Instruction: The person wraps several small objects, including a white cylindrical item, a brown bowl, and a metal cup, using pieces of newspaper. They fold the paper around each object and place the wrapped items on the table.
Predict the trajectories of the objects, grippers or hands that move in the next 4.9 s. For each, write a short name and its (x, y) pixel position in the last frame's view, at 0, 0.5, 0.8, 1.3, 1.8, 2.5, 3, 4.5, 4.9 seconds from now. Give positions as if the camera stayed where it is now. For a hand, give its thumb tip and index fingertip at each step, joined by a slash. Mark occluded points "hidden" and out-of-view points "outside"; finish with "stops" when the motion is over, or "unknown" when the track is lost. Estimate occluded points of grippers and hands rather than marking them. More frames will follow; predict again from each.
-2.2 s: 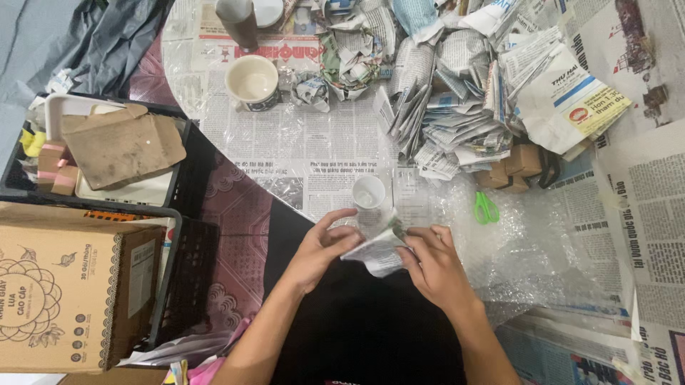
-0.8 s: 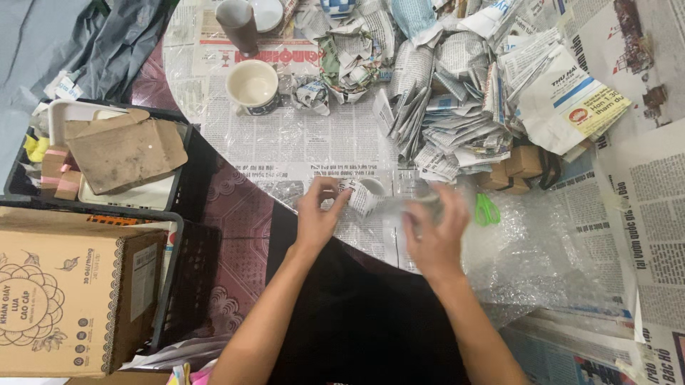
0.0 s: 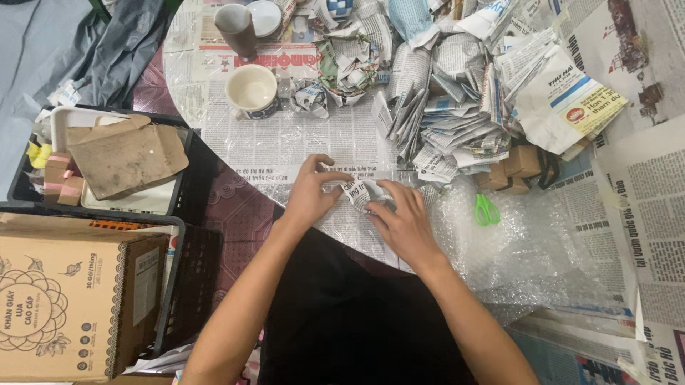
small newspaper piece with green print: (361, 195) (370, 194) (380, 205) (379, 195) (381, 190) (379, 171) (364, 186) (371, 187) (371, 187)
left hand: (341, 191)/(351, 177) (366, 195)/(365, 183) (356, 188)/(367, 170) (364, 190)/(378, 174) (354, 184)/(361, 173) (361, 196)/(366, 180) (373, 209)/(352, 154) (367, 194)/(377, 171) (359, 190)/(373, 178)
right hand: (368, 220)/(369, 207) (372, 221)/(369, 206) (385, 219)/(384, 194) (376, 191)/(381, 185) (380, 195)/(385, 186) (370, 188)/(371, 180) (373, 190)/(368, 161) (378, 186)/(381, 173) (377, 192)/(381, 179)

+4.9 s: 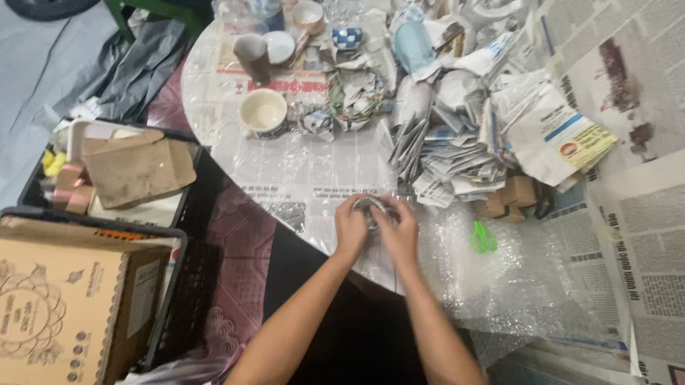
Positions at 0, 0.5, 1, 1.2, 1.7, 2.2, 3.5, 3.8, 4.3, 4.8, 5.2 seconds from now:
small white cup stack: (371, 216) (372, 229) (392, 234) (402, 237) (385, 246) (379, 249) (370, 261) (348, 251) (338, 250) (331, 251) (339, 260)
small newspaper piece with green print: (370, 209) (372, 224) (392, 231) (402, 233) (385, 240) (381, 240) (360, 251) (337, 246) (328, 245) (322, 248) (329, 255)
large newspaper sheet with red, blue and yellow print: (559, 138) (559, 138) (559, 138) (559, 138) (559, 138) (559, 138) (559, 138) (559, 138) (550, 135) (555, 135) (523, 146)
left hand: (358, 211)/(373, 200) (366, 227)/(370, 217) (366, 222)/(378, 204) (387, 241)/(384, 209) (400, 264)/(379, 254) (398, 247)/(371, 232) (373, 242)/(371, 237) (337, 229)/(343, 229) (325, 226)/(334, 229) (319, 228)/(330, 231) (332, 232)/(342, 235)
right hand: (375, 213)/(380, 201) (379, 233)/(384, 211) (419, 229)/(391, 222) (424, 231)/(401, 218) (400, 235)/(384, 228) (395, 244)/(380, 232) (381, 237)/(372, 231) (478, 195)/(492, 186) (539, 173)/(549, 170) (552, 162)/(559, 159) (542, 164)/(565, 143)

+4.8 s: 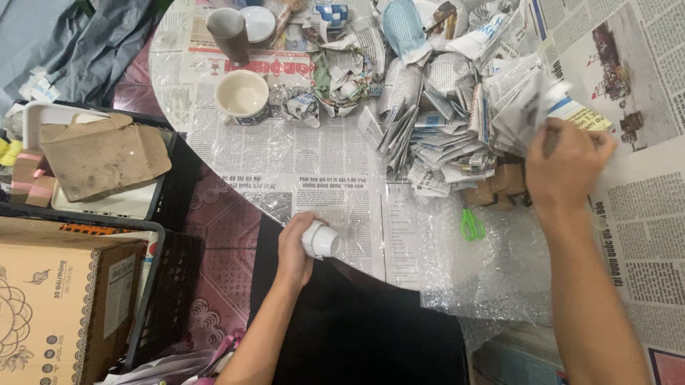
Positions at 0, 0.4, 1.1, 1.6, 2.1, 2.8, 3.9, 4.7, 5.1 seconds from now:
small white cup stack: (321, 241) (330, 250) (377, 253) (362, 250) (354, 252) (344, 253) (346, 276) (356, 280) (343, 269)
small newspaper piece with green print: (311, 237) (320, 245) (366, 243) (353, 243) (346, 243) (338, 244) (336, 265) (347, 266) (331, 258)
large newspaper sheet with red, blue and yellow print: (546, 112) (518, 125) (410, 164) (475, 172) (501, 113) (508, 102) stops
left hand: (307, 217)/(319, 220) (322, 222)/(333, 224) (376, 221)/(383, 213) (362, 221)/(361, 203) (503, 226)/(511, 189) (343, 232)/(350, 228) (351, 257)/(352, 251) (365, 260)/(361, 245) (346, 247)/(347, 237)
right hand: (542, 140)/(549, 137) (537, 144)/(561, 121) (431, 224)/(432, 217) (593, 185)/(610, 170) (490, 201)/(490, 193) (418, 137)/(403, 113) (373, 228)/(381, 226) (373, 240)/(376, 221) (379, 246)/(400, 208)

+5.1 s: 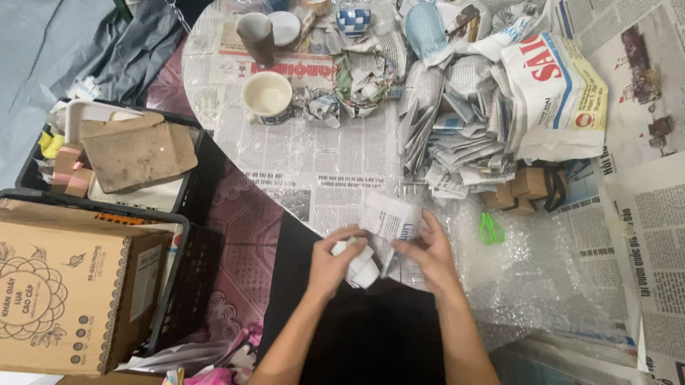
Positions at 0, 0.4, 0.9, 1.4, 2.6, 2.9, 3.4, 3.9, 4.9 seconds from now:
small white cup stack: (359, 265) (356, 259) (355, 253) (349, 241) (374, 244) (372, 244) (370, 241) stops
newspaper strip with blue headline: (390, 227) (399, 223) (393, 230) (381, 210) (386, 204) (386, 201) (386, 202) (389, 203) (375, 206)
left hand: (363, 244)/(364, 234) (357, 239)/(361, 230) (353, 227)/(356, 223) (339, 222)/(342, 219) (373, 228)/(374, 222) (362, 226)/(365, 214) (372, 261)/(354, 233) (363, 235)/(361, 231) (362, 230)/(361, 230)
right hand: (396, 244)/(419, 209) (417, 227)/(430, 213) (419, 229)/(426, 228) (387, 255)/(396, 257) (371, 261)/(376, 253) (372, 254)/(374, 249) (373, 241)/(379, 234) (391, 245)/(411, 214) (382, 234)/(388, 228)

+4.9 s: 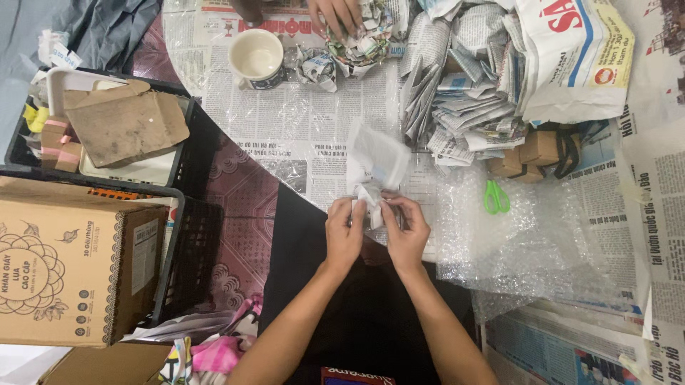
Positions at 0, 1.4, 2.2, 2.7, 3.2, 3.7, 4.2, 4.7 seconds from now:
small white cup stack: (372, 211) (378, 197) (378, 198) (377, 195) (378, 197) (378, 194) (388, 196) (370, 221)
newspaper strip with blue headline: (377, 176) (384, 166) (385, 177) (385, 182) (387, 191) (385, 194) (399, 200) (380, 222)
left hand: (363, 203)/(363, 203) (364, 181)/(368, 176) (369, 181)/(363, 168) (371, 181)/(366, 181) (369, 177)/(364, 182) (375, 170)/(366, 175) (367, 196)/(364, 174) (386, 241)/(380, 198)
right hand: (385, 206)/(390, 200) (390, 194)/(390, 184) (390, 190)/(395, 173) (392, 194)/(393, 189) (394, 192)/(393, 178) (377, 218)/(389, 186) (398, 222)/(403, 201) (391, 246)/(393, 217)

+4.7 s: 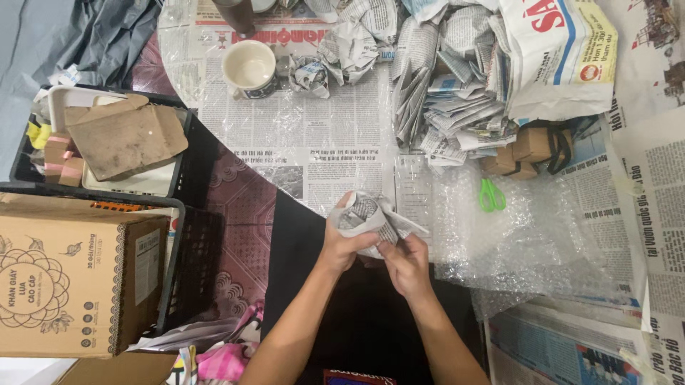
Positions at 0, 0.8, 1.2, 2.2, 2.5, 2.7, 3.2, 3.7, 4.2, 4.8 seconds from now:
small white cup stack: (362, 219) (377, 241) (386, 238) (401, 230) (398, 231) (401, 229) (395, 228) (396, 227) (391, 228) (386, 230)
newspaper strip with blue headline: (371, 220) (377, 241) (386, 238) (401, 228) (398, 229) (401, 227) (394, 227) (395, 226) (391, 227) (386, 229)
left hand: (377, 237)/(370, 196) (362, 220)/(374, 221) (362, 222)/(384, 211) (403, 258)/(406, 242) (408, 248)/(404, 246) (406, 244)/(405, 240) (378, 222)/(394, 235) (379, 224)/(379, 221) (380, 222)/(376, 219) (374, 212)/(373, 204)
right hand: (384, 244)/(385, 215) (396, 230)/(383, 219) (395, 218)/(397, 222) (422, 217)/(419, 208) (423, 219)/(417, 213) (427, 221)/(421, 214) (417, 221)/(408, 217) (419, 221)/(412, 217) (412, 219)/(404, 214) (407, 219)/(398, 216)

